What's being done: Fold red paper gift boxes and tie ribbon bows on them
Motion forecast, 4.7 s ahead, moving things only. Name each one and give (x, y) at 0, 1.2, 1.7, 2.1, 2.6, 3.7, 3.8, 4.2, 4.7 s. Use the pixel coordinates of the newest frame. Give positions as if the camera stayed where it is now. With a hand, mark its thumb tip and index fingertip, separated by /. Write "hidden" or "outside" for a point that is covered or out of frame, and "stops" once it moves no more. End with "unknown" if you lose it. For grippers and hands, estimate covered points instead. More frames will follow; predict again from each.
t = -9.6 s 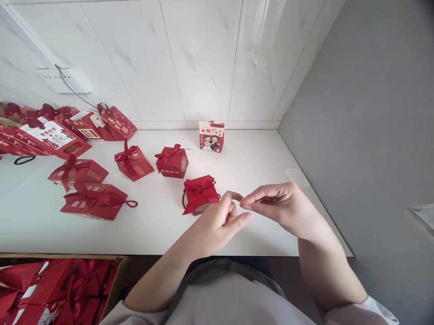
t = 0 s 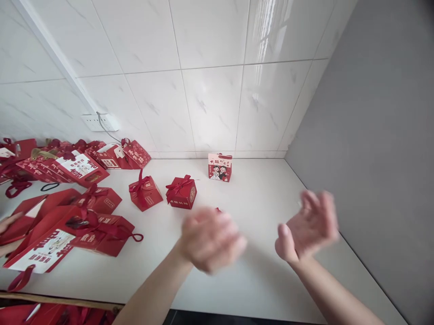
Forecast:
red gift box with gold medallion and bow: hidden (227, 220) (227, 221) (227, 220) (229, 223) (230, 215) (231, 214) (233, 210) (228, 199)
right hand: (265, 213)/(278, 187) (240, 237)/(240, 197) (243, 217)/(238, 211) (239, 216)/(242, 223) (238, 205)/(241, 216) (244, 224)/(240, 196) (245, 221)/(241, 195) (242, 218)/(243, 194) (236, 211)/(239, 186)

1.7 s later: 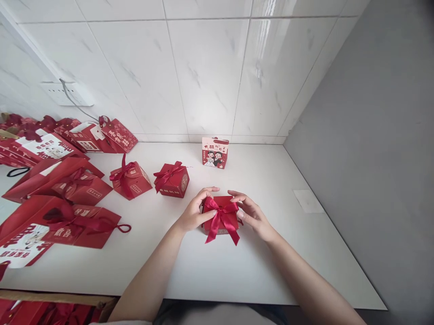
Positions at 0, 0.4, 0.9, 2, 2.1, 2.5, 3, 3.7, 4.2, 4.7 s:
red gift box with gold medallion and bow: (220, 215) (220, 214) (222, 217) (224, 207) (224, 206) (227, 201) (221, 190) (229, 172) (228, 173) (230, 178)
left hand: (217, 211)/(213, 207) (212, 196)/(209, 214) (226, 213)/(223, 212) (216, 217)/(216, 188) (216, 214)/(217, 188) (210, 205)/(215, 185) (218, 196)/(215, 176) (221, 184)/(216, 174) (220, 185)/(215, 174) (210, 181)/(224, 183)
right hand: (238, 211)/(232, 204) (234, 210)/(237, 217) (233, 197)/(236, 210) (238, 215)/(235, 187) (239, 213)/(236, 186) (235, 209)/(239, 185) (230, 202)/(234, 176) (245, 174)/(233, 170) (247, 173)/(235, 166) (245, 179)/(229, 176)

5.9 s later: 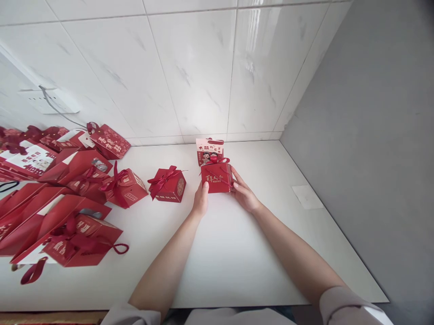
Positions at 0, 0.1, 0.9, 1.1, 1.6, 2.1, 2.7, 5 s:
red gift box with gold medallion and bow: (216, 178) (215, 177) (213, 177) (212, 177) (205, 174) (220, 180) (214, 178) hidden
left hand: (206, 182)/(210, 175) (200, 180)/(207, 173) (200, 178)/(221, 177) (200, 178)/(220, 178) (200, 180)/(219, 179) (203, 187)/(222, 183) (218, 196)/(199, 171) unknown

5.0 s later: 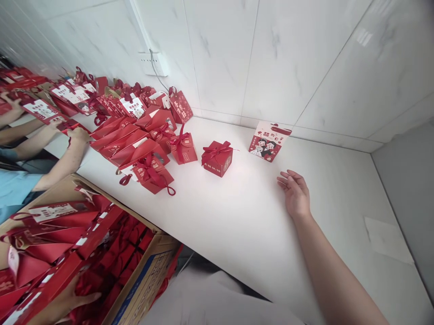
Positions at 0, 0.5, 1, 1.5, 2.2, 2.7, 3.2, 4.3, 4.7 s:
red hexagonal gift box with bow: (217, 158) (217, 158) (217, 158) (217, 158) (300, 187) (327, 190) (377, 184) stops
red gift box with upright ribbon bow: (182, 148) (182, 148) (182, 148) (185, 145) (295, 167) (331, 153) stops
red gift box with bow and cord loop: (153, 174) (153, 174) (153, 174) (153, 174) (254, 187) (298, 202) stops
small red gift box with gold lettering and bow: hidden hidden hidden hidden hidden hidden (195, 127) (263, 158) (266, 160)
pink-topped box with cartoon wedding couple: (268, 143) (268, 143) (268, 143) (268, 143) (268, 143) (268, 143) (268, 143) (294, 131) (346, 139)
right hand: (290, 177)/(289, 172) (286, 177)/(284, 173) (284, 177)/(283, 172) (280, 176)/(280, 171) (300, 171)/(302, 163) (321, 173)/(318, 167) (316, 169)/(313, 163) (300, 131)/(303, 117) (355, 127)/(358, 130)

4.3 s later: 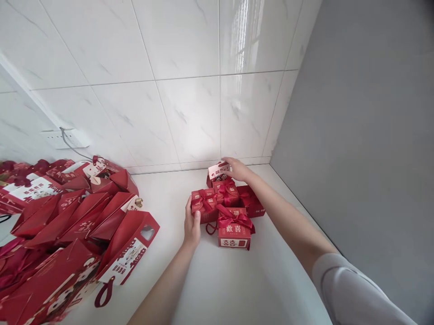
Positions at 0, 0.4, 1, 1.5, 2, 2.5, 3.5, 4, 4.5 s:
small red gift box with gold lettering and bow: (205, 204) (209, 203) (218, 201) stops
pink-topped box with cartoon wedding couple: (219, 173) (253, 168) (265, 160) stops
red and white gift bag with ribbon handle: (129, 250) (129, 250) (129, 250) (161, 222) (190, 219) (247, 160) stops
red cartoon couple gift bag with beige top: (56, 284) (56, 284) (56, 284) (56, 284) (56, 284) (128, 288) (190, 209) (202, 175) (214, 165)
left hand: (197, 210)/(191, 197) (202, 209)/(200, 198) (206, 214)/(203, 204) (149, 234)/(146, 228) unknown
right hand: (226, 171)/(224, 160) (255, 158)/(258, 158) (246, 173)/(247, 164) (215, 226)/(202, 206) (203, 206)/(209, 215) (255, 148)/(253, 153) (248, 182)/(245, 184) (261, 179)/(256, 179) (264, 192)/(258, 191)

